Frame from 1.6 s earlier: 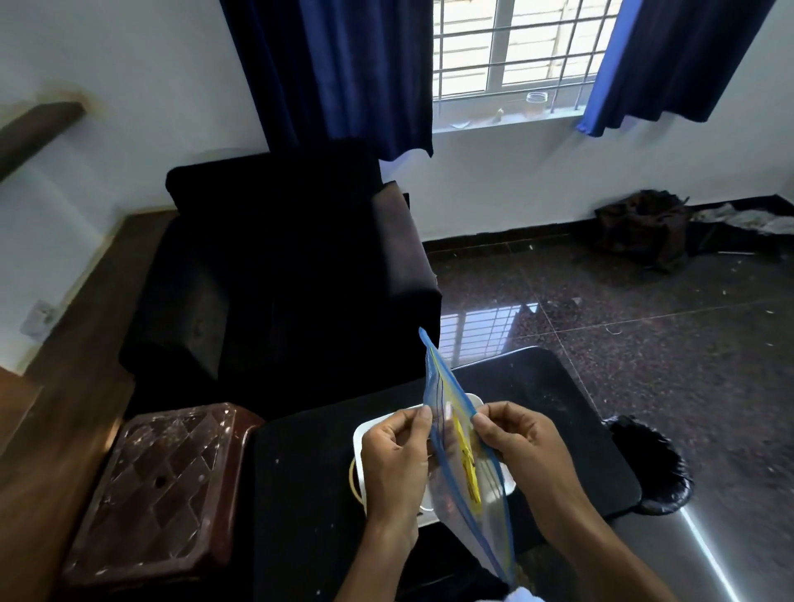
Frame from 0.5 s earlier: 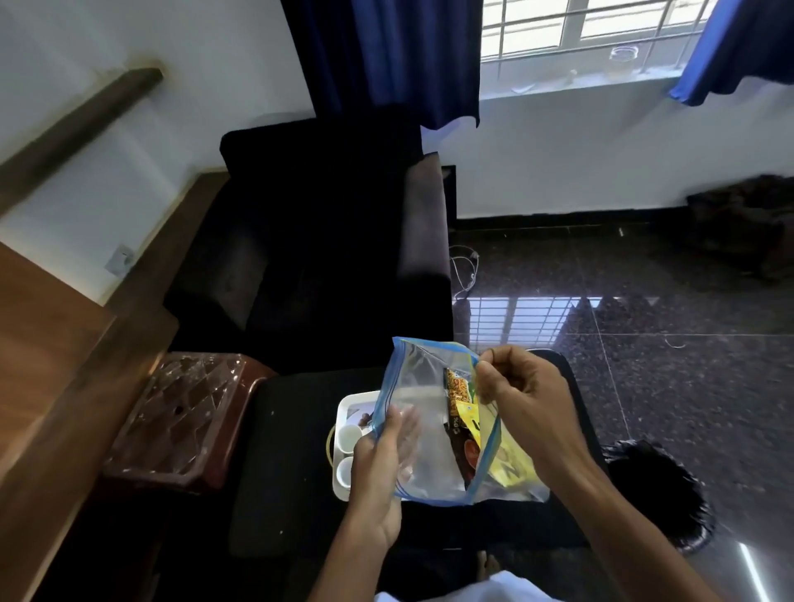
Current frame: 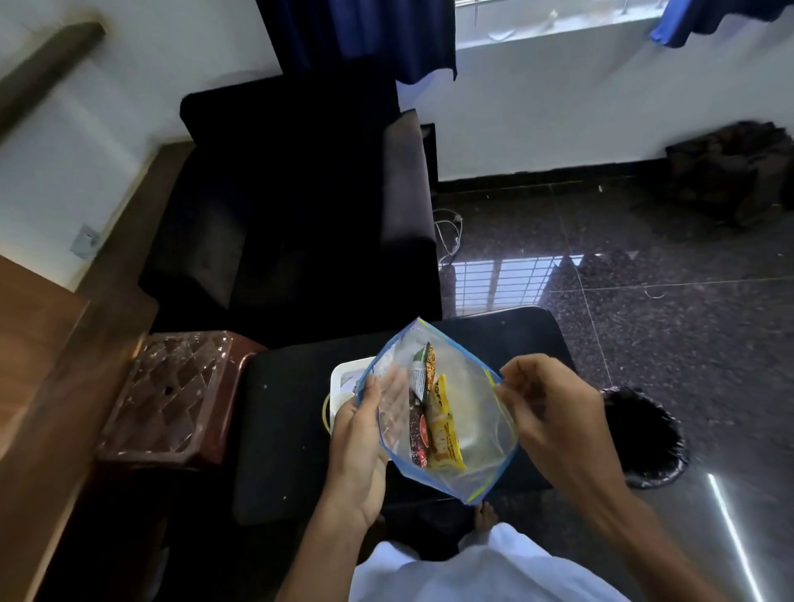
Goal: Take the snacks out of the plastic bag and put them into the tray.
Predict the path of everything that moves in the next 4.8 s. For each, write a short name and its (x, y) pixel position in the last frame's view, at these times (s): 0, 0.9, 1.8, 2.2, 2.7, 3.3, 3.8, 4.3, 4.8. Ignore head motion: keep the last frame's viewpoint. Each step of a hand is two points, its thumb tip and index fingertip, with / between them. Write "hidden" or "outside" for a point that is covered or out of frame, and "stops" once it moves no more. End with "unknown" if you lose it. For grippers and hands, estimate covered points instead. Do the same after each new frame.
clear zip bag with blue seal: (437, 412) (328, 436) (285, 442) (346, 438) (419, 434) (412, 441) (374, 446) (329, 454) (311, 443)
yellow Zoff soya chunks packet: (444, 426) (347, 459) (322, 316) (505, 325) (530, 361) (521, 392) stops
brown Haldiram's mixture packet: (418, 428) (290, 445) (256, 442) (334, 432) (437, 422) (421, 429) (351, 439) (331, 458) (313, 476)
green snack packet: (424, 370) (314, 382) (287, 408) (358, 396) (448, 399) (433, 406) (370, 404) (320, 406) (299, 405)
left hand: (378, 377)/(403, 370) (274, 376)/(299, 378) (232, 389)/(260, 384) (274, 402)/(307, 388) (348, 416)/(375, 396) (345, 422)/(367, 405) (314, 414)/(340, 400) (282, 412)/(305, 400) (259, 408)/(283, 396)
right hand: (496, 390)/(501, 384) (344, 425)/(353, 430) (353, 290)/(365, 287) (527, 311)/(529, 314) (544, 364)/(545, 366) (525, 427)/(534, 419) (440, 393)/(435, 385) (335, 459)/(321, 433) (317, 446)/(326, 452)

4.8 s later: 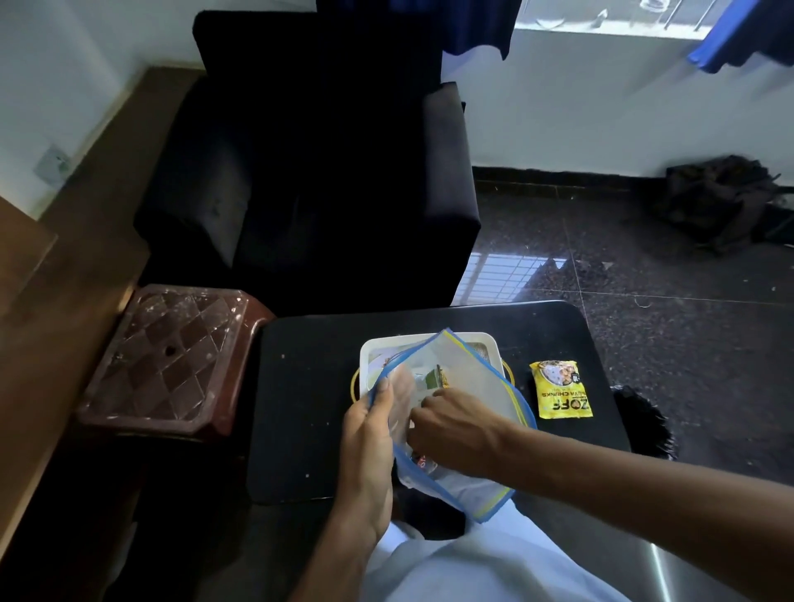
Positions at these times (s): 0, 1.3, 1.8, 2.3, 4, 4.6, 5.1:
clear zip bag with blue seal: (453, 422) hidden hidden hidden (445, 462) (481, 461) (499, 472)
brown Haldiram's mixture packet: (419, 457) hidden hidden (560, 356) stops
green snack packet: (434, 380) hidden hidden hidden (533, 377) (568, 399) (543, 416)

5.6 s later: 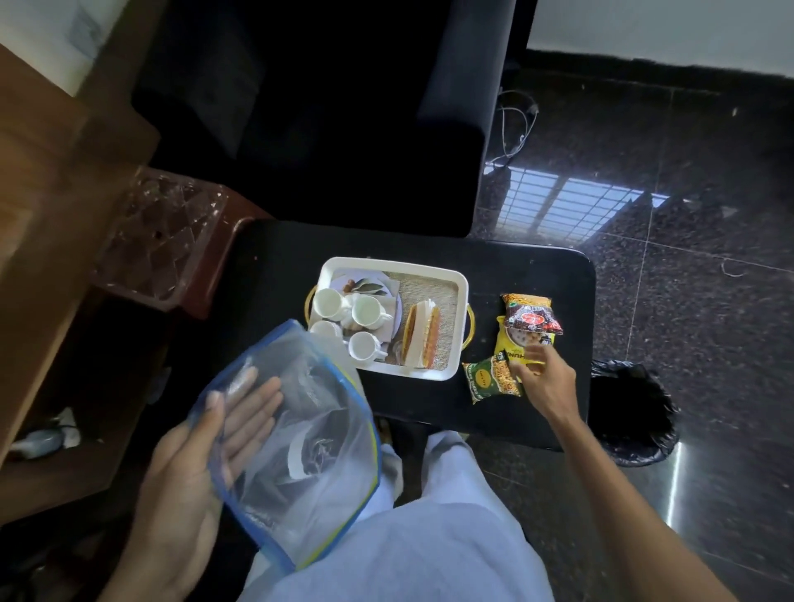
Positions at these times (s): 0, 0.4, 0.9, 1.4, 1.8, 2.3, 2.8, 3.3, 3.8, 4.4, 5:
clear zip bag with blue seal: (292, 444) (300, 461) (337, 377) (411, 426) (517, 443) (650, 481) (672, 434) (634, 424) (621, 413) (628, 415) (618, 403)
left hand: (226, 389)/(264, 374) (259, 376)/(298, 374) (194, 429)/(253, 378) (416, 441)/(417, 431) (514, 422)/(510, 414) (656, 455)/(641, 460) (696, 425)/(674, 430) (652, 421)/(638, 416) (615, 420)/(612, 412) (633, 412)/(625, 400) (576, 341)/(582, 329)
right hand: (509, 361)/(524, 351) (348, 418)/(341, 346) (401, 372)/(411, 371) (443, 450)/(446, 425) (532, 549)/(571, 454) (687, 513)/(676, 465) (678, 454)/(697, 434) (639, 435)/(649, 428) (628, 429)/(638, 419) (623, 428)/(633, 419) (615, 359)/(616, 352)

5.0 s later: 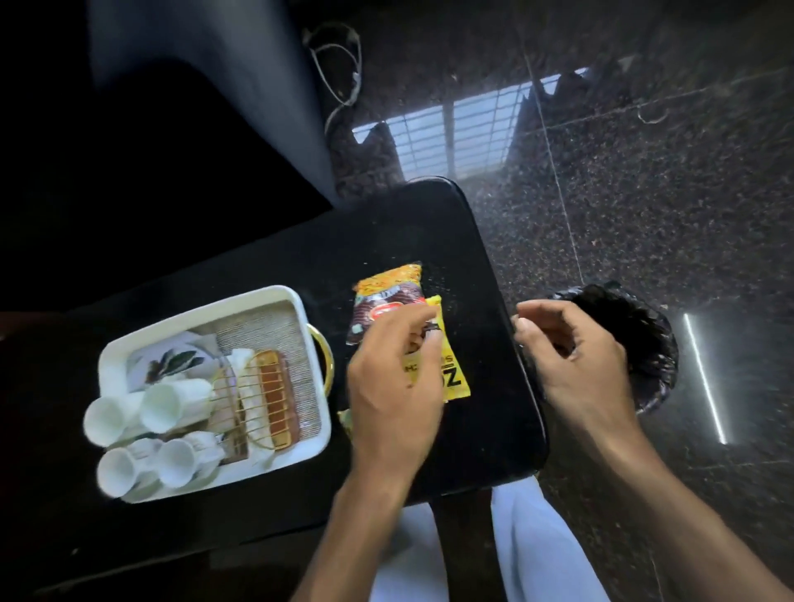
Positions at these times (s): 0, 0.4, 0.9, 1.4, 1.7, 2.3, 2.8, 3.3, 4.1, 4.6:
clear zip bag with blue seal: (585, 363) (569, 368) stops
brown Haldiram's mixture packet: (386, 298) (390, 298) (365, 280) (293, 273) (227, 290) (88, 323) (130, 333) (127, 338) (115, 338) (115, 338)
green snack packet: (346, 422) (346, 422) (346, 422) (346, 422) (346, 422) (346, 422) (346, 422) (346, 422) (346, 422) (383, 421)
left hand: (433, 331)/(437, 305) (356, 324)/(349, 299) (348, 324)/(356, 303) (258, 297)/(241, 226) (201, 320)/(191, 272) (53, 352)/(39, 337) (91, 351)/(96, 346) (81, 353)/(82, 341) (169, 376)/(175, 362) (368, 410)/(370, 364)
right hand: (522, 321)/(518, 309) (394, 305)/(425, 286) (356, 280)/(379, 257) (285, 281)/(245, 232) (200, 294)/(143, 222) (67, 365)/(93, 321) (115, 356)/(136, 332) (117, 354)/(145, 323) (231, 377)/(251, 350) (382, 431)/(418, 392)

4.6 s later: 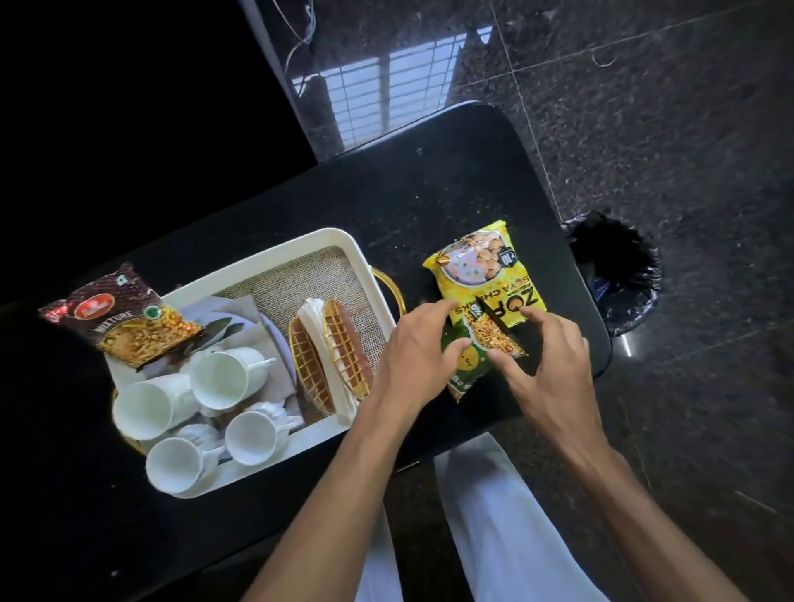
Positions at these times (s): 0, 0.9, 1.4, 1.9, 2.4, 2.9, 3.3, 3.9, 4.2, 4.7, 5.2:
yellow Zoff soya chunks packet: (486, 274) (486, 274) (486, 274) (486, 274) (486, 274) (486, 274) (486, 274) (478, 283) (484, 269) (448, 246) (328, 221)
green snack packet: (478, 348) (479, 332) (331, 255) (200, 272) (207, 278) stops
left hand: (469, 337)/(456, 294) (463, 318)/(456, 306) (287, 261)/(278, 241) (172, 291)/(173, 284) (186, 294)/(178, 288) (172, 309)/(162, 294) (350, 272)/(347, 247) (469, 283)/(456, 261) (473, 259)/(458, 202) (424, 258)/(431, 243) (318, 251)/(310, 233)
right hand: (490, 354)/(518, 310) (504, 321)/(514, 291) (317, 277)/(339, 225) (190, 289)/(208, 245) (203, 289)/(221, 253) (218, 278)/(242, 239) (387, 263)/(402, 239) (503, 293)/(520, 260) (506, 271)/(499, 246) (448, 232)/(446, 185) (344, 248)/(368, 211)

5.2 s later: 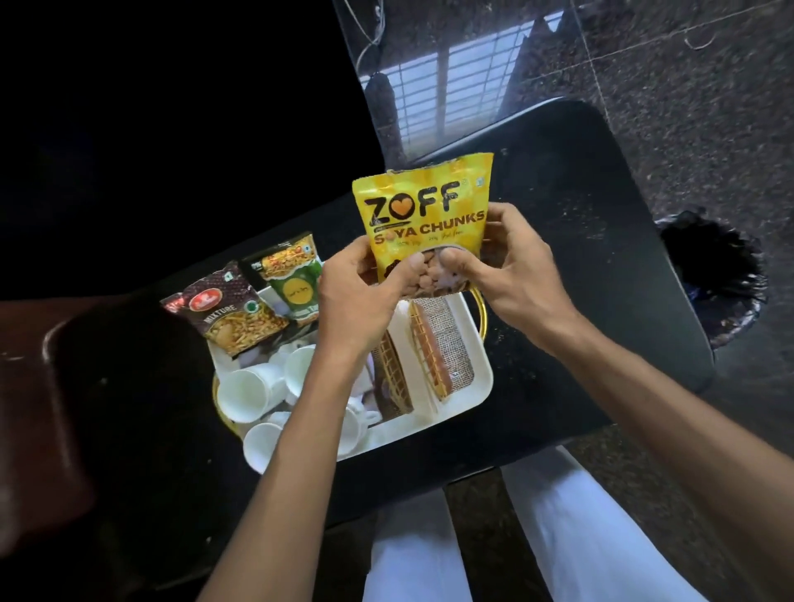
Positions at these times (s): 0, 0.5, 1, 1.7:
yellow Zoff soya chunks packet: (424, 226) (384, 239) (384, 240) (371, 247)
left hand: (416, 256)/(407, 238) (346, 265)/(351, 264) (349, 264)/(352, 262) (329, 271)/(311, 252)
right hand: (442, 253)/(464, 216) (394, 255)/(414, 230) (397, 255)/(417, 222) (403, 256)/(413, 220)

